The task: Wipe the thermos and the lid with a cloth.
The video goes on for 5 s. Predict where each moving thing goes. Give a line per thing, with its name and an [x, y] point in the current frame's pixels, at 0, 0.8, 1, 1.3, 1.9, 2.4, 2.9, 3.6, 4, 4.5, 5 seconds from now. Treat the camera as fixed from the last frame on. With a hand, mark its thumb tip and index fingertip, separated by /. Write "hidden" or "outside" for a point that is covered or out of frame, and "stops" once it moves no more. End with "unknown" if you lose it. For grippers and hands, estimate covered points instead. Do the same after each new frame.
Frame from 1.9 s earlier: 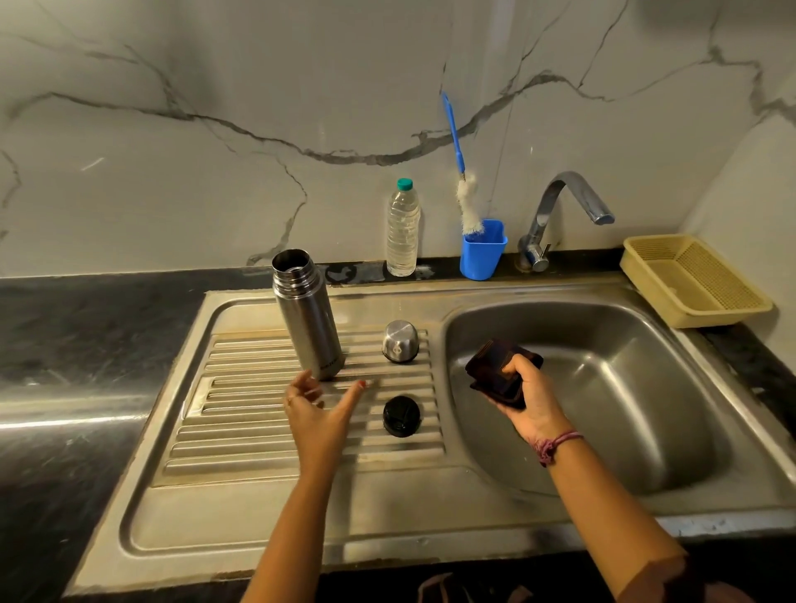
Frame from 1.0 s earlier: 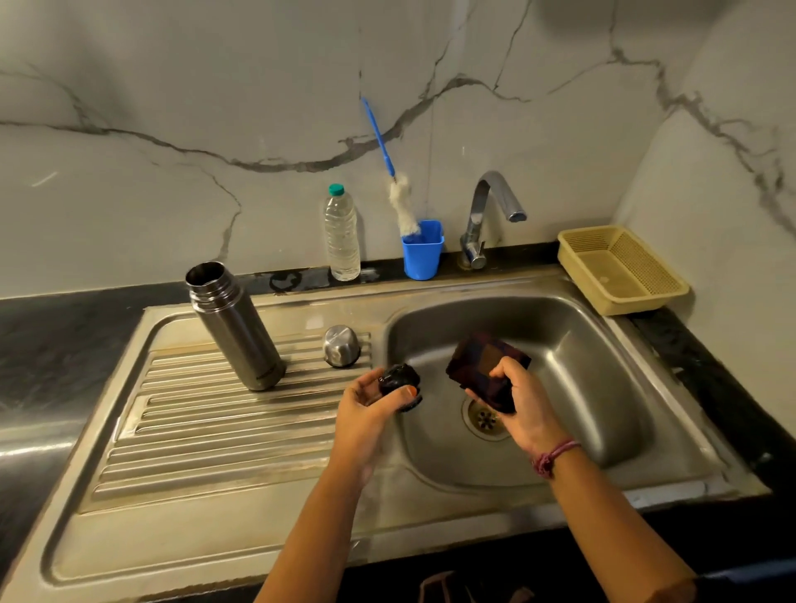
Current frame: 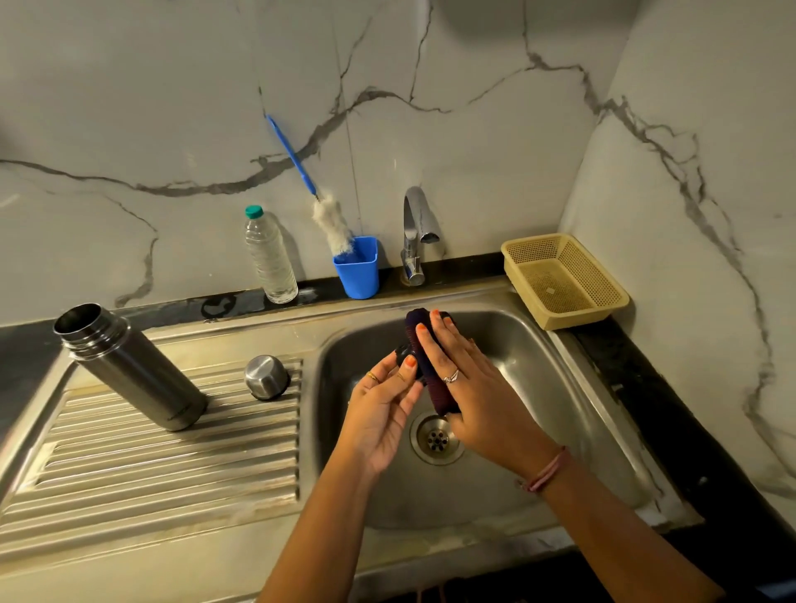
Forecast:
dark maroon cloth: [428, 361] [457, 345] [444, 351] [441, 351] [453, 329] [444, 341] [445, 344] [469, 334] [470, 334] [459, 338] [465, 335]
black thermos stopper: [407, 361] [434, 347] [426, 345] [422, 352] [435, 339] [422, 336] [425, 336] [441, 332] [444, 338] [434, 335] [438, 334]
left hand: [412, 369]/[415, 352] [436, 358]/[440, 338] [433, 355]/[440, 334] [433, 354]/[439, 341] [446, 340]/[444, 324] [419, 342]/[435, 333] [436, 335]/[447, 330] [431, 338]/[438, 324] [445, 344]/[446, 329] [425, 339]/[430, 330] [437, 338]/[438, 327]
right hand: [438, 397]/[424, 324] [462, 381]/[456, 308] [456, 383]/[447, 313] [451, 383]/[440, 310] [455, 366]/[447, 293] [450, 375]/[442, 304] [453, 373]/[442, 305] [471, 369]/[461, 297] stops

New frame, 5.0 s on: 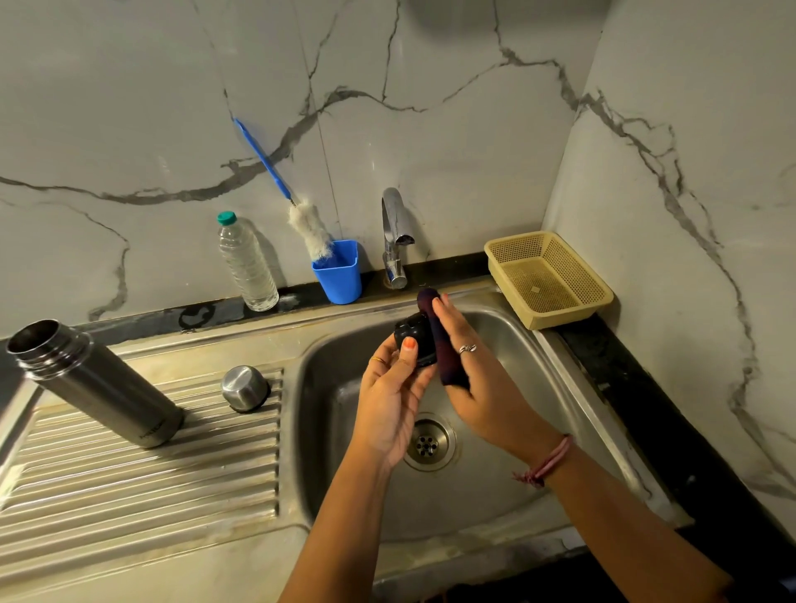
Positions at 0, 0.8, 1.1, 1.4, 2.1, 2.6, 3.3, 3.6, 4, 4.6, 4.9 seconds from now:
dark maroon cloth: [443, 339] [452, 356] [439, 360] [423, 364] [438, 353] [443, 347] [421, 331] [425, 328] [418, 326] [411, 339] [391, 342]
black thermos stopper: [415, 339] [416, 359] [408, 365] [400, 356] [412, 351] [412, 345] [407, 341] [407, 346] [403, 348] [379, 351] [362, 354]
left hand: [413, 344]/[416, 332] [409, 351]/[417, 351] [413, 366]/[404, 349] [401, 355]/[398, 339] [407, 353]/[416, 338] [402, 347]/[410, 329] [405, 332]/[409, 321] [408, 332]/[412, 333] [396, 338]/[417, 342] [377, 357]/[391, 344] [367, 358]/[380, 345]
right hand: [446, 374]/[439, 303] [454, 387]/[417, 327] [447, 383]/[409, 325] [435, 395]/[413, 332] [446, 382]/[427, 318] [448, 375]/[429, 313] [431, 363]/[418, 298] [432, 360]/[423, 294] [430, 362]/[417, 290] [419, 375]/[406, 300] [398, 379]/[384, 303]

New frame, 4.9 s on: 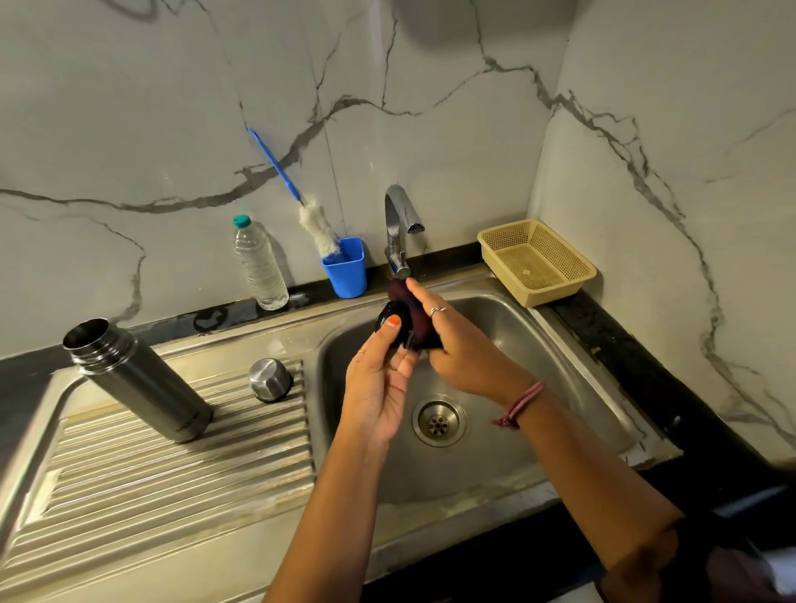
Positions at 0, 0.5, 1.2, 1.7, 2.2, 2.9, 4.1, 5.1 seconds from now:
dark maroon cloth: [417, 315] [403, 338] [414, 349] [422, 349] [412, 342] [412, 336] [422, 323] [417, 314]
black thermos stopper: [394, 324] [378, 332] [393, 345] [397, 340] [392, 335] [393, 321] [401, 317] [398, 315]
left hand: [402, 326]/[408, 318] [389, 332]/[398, 325] [400, 349]/[388, 339] [402, 350]/[391, 326] [395, 333]/[395, 324] [401, 334]/[387, 303] [400, 330]/[394, 306] [402, 326]/[393, 299]
right hand: [426, 346]/[408, 281] [418, 369]/[404, 308] [423, 368]/[418, 313] [425, 364]/[418, 312] [416, 364]/[419, 306] [422, 368]/[425, 325] [425, 330]/[424, 284] [423, 336]/[425, 283]

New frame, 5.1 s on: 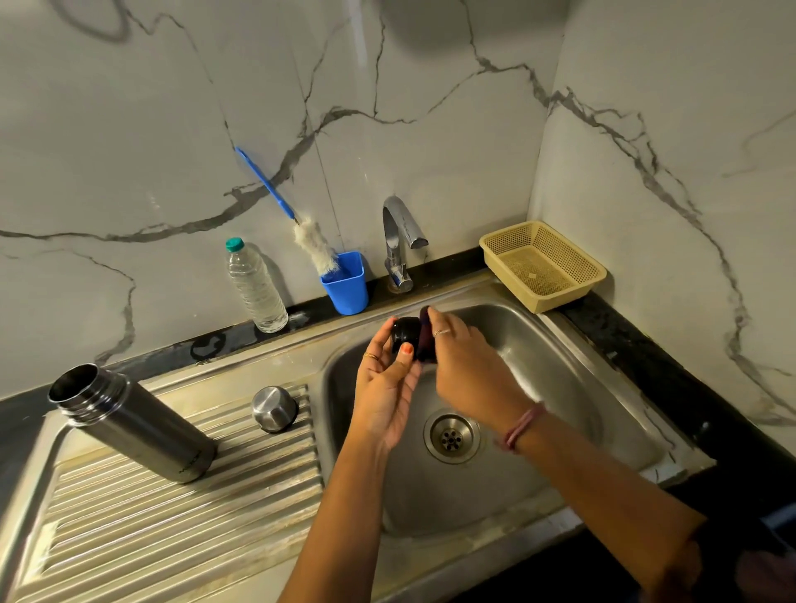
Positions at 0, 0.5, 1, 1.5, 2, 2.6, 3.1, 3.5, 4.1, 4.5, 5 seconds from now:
dark maroon cloth: [427, 334] [413, 338] [432, 342] [435, 334] [429, 326] [421, 328] [415, 334] [420, 332] [414, 344] [412, 363] [379, 393]
black thermos stopper: [407, 337] [392, 335] [404, 338] [414, 344] [411, 340] [397, 320] [396, 329] [400, 331] [393, 344] [368, 408] [286, 485]
left hand: [412, 350]/[400, 320] [402, 338]/[409, 327] [397, 337]/[412, 334] [411, 340]/[425, 338] [407, 342]/[421, 341] [397, 328]/[408, 323] [402, 341]/[403, 334] [405, 348]/[406, 340] [396, 362]/[400, 351] [379, 434]/[346, 405] [312, 498]/[277, 475]
right hand: [435, 358]/[433, 301] [421, 370]/[423, 304] [440, 376]/[432, 312] [441, 368]/[430, 303] [435, 359]/[427, 294] [418, 361]/[429, 300] [412, 366]/[425, 300] [415, 363]/[428, 298] [412, 380]/[419, 314] [416, 388]/[419, 338] [387, 414]/[389, 376]

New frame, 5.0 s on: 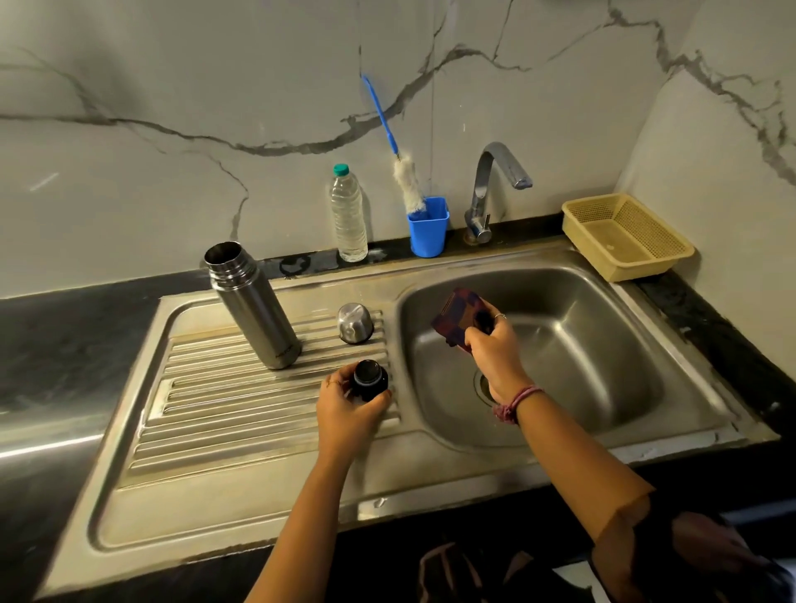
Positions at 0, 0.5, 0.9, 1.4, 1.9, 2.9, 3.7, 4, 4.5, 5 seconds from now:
dark maroon cloth: [461, 317] [457, 321] [458, 316] [463, 310] [481, 312] [528, 274] [543, 262] [549, 264] [538, 258] [538, 268]
steel thermos lid: [354, 323] [354, 323] [354, 323] [358, 319] [424, 294] [506, 285] [517, 267] [523, 271] [515, 263] [514, 260]
left hand: [390, 395]/[361, 371] [388, 408]/[356, 378] [361, 342]/[336, 328] [369, 333]/[343, 307] [437, 294]/[420, 288] [505, 278]/[507, 285] [510, 267]/[516, 267] [514, 270]/[522, 270] [514, 262]/[527, 256] [539, 255]/[546, 256]
right hand: [467, 336]/[471, 304] [463, 337]/[467, 307] [462, 328]/[469, 300] [467, 322]/[473, 296] [494, 322]/[493, 308] [532, 302]/[529, 245] [541, 291]/[540, 229] [551, 286]/[544, 227] [546, 293]/[533, 238] [539, 300]/[546, 236]

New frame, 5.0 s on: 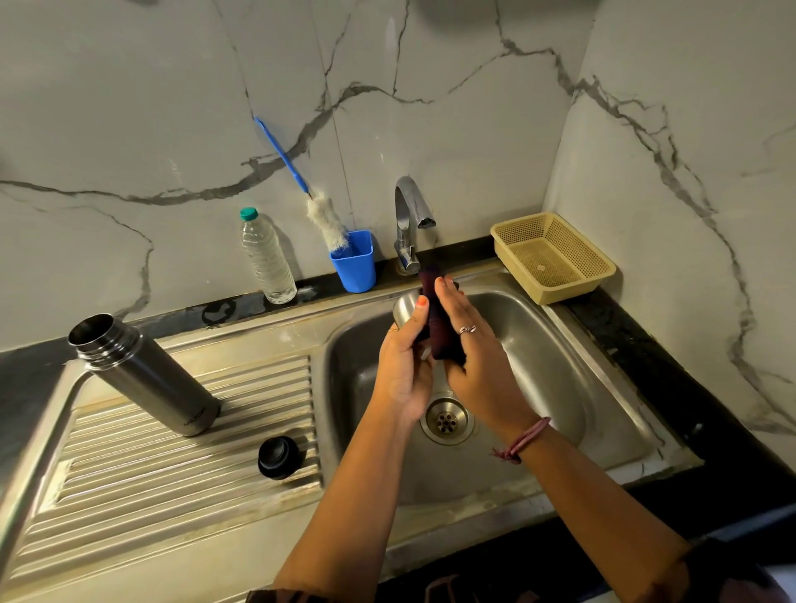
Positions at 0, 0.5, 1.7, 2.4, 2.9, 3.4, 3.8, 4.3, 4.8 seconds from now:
dark maroon cloth: [440, 316] [442, 302] [448, 304] [438, 301] [448, 296] [439, 299] [442, 300] [447, 299] [445, 292]
steel thermos lid: [410, 312] [416, 313] [418, 305] [412, 300] [417, 301] [409, 302] [415, 301] [416, 303] [415, 297]
left hand: [433, 307]/[446, 302] [422, 310]/[442, 306] [416, 306]/[434, 302] [414, 305]/[433, 299] [425, 301]/[444, 293] [429, 297]/[448, 286] [413, 302]/[435, 292] [425, 304]/[437, 295] [433, 296]/[445, 295]
right hand: [446, 348]/[443, 282] [448, 334]/[436, 273] [453, 340]/[445, 269] [451, 332]/[436, 269] [450, 329]/[445, 263] [447, 333]/[435, 266] [453, 335]/[436, 270] [454, 331]/[447, 263] [448, 328]/[447, 260]

